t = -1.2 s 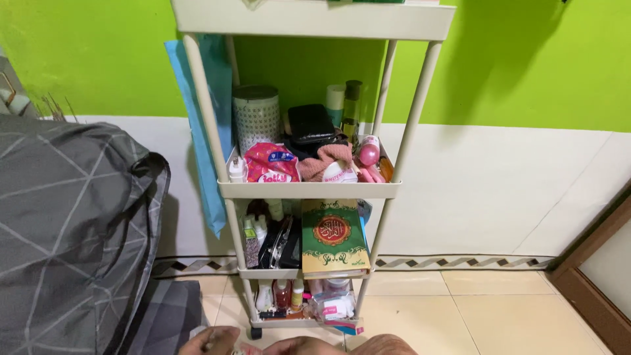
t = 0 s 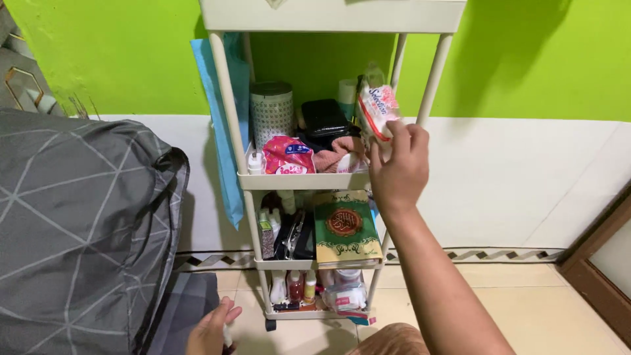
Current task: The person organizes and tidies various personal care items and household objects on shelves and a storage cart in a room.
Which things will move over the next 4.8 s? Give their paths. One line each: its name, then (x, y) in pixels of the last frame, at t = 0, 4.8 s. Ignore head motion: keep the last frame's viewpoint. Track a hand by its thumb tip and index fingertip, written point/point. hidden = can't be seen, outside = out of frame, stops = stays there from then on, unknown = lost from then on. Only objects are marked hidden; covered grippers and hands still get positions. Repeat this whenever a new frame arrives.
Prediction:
white and red Selection cotton pack: (380, 111) (380, 140)
right hand: (376, 143)/(393, 123) outside

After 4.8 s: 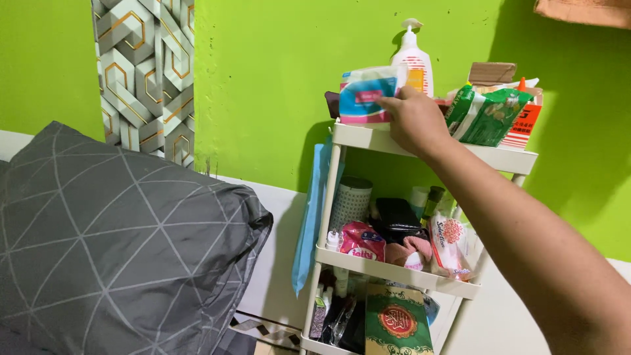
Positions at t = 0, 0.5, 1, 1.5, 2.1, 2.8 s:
right hand: (385, 117)/(375, 107) (384, 140)/(381, 120) outside/(369, 328) outside outside outside

